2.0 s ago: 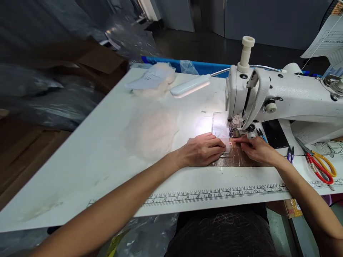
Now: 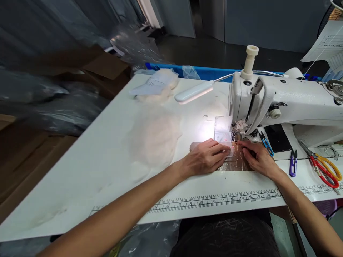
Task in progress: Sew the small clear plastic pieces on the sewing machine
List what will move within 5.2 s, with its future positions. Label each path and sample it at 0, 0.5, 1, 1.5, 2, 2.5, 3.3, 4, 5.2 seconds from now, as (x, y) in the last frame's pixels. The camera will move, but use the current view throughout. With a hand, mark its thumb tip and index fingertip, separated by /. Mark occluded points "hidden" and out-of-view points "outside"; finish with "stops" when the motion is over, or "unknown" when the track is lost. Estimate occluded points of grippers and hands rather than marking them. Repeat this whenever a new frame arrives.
left hand: (226, 154)/(230, 154) (227, 154)/(229, 155) (227, 161)/(229, 152) (228, 161)/(227, 144) (230, 160)/(228, 141) stops
right hand: (244, 150)/(235, 144) (244, 151)/(235, 146) (239, 159)/(229, 155) (241, 158)/(229, 155) (239, 158)/(229, 155) (239, 156)/(229, 151) stops

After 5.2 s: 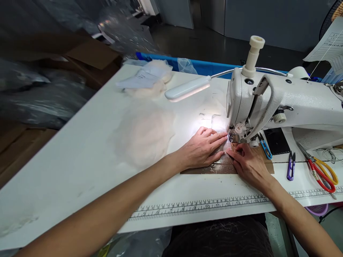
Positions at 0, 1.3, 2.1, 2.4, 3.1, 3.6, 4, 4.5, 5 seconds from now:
left hand: (224, 151)/(226, 141) (225, 152)/(227, 140) (221, 156)/(225, 156) (219, 161)/(227, 160) (221, 160)/(227, 158) (225, 154)/(229, 155) (223, 158)/(226, 158) (222, 160)/(225, 157) (221, 160)/(222, 154)

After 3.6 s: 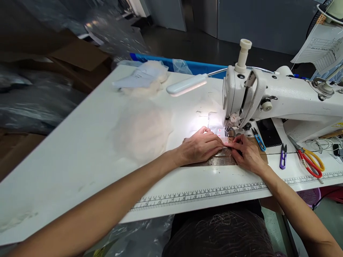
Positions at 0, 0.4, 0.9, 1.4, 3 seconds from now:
small clear sheer piece: (220, 138) (220, 138) (219, 136) (218, 133) (215, 130)
left hand: (222, 146)/(225, 147) (220, 150)/(222, 151) (218, 152)/(222, 150) (217, 153)/(218, 148) (220, 150)/(219, 138)
right hand: (233, 149)/(223, 144) (233, 149)/(223, 144) (233, 150)/(224, 144) (232, 148)/(223, 141) (236, 139)/(239, 140)

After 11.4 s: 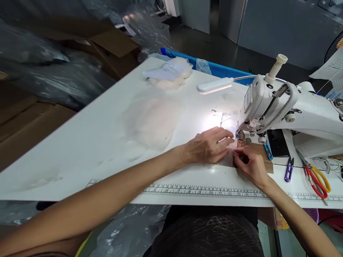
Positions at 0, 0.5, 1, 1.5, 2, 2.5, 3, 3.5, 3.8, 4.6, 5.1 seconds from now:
left hand: (230, 146)/(233, 143) (231, 151)/(232, 153) (229, 154)/(226, 160) (233, 152)/(230, 154) (230, 152)/(231, 153) (232, 152)/(231, 156) (231, 153)/(231, 155) (232, 153)/(230, 155) (232, 153)/(230, 156) (231, 154)/(231, 155) (232, 148)/(231, 148)
right hand: (234, 155)/(232, 153) (243, 145)/(238, 146) (237, 153)/(229, 147) (238, 153)/(230, 145) (242, 153)/(231, 149) (242, 155)/(232, 147) (243, 155)/(232, 149) (244, 156)/(232, 150) (244, 156)/(233, 149) (244, 156)/(234, 151) (242, 159)/(232, 156)

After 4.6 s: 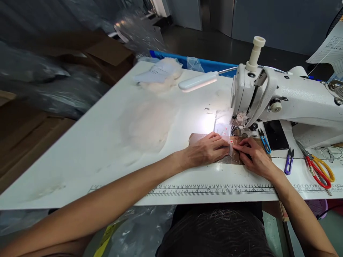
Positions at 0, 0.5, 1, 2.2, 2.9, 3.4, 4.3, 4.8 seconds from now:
small clear sheer piece: (225, 142) (224, 141) (224, 141) (225, 136) (226, 133) (224, 133) stops
left hand: (226, 151)/(227, 152) (226, 144)/(226, 144) (227, 149)/(229, 142) (226, 141)/(228, 135) stops

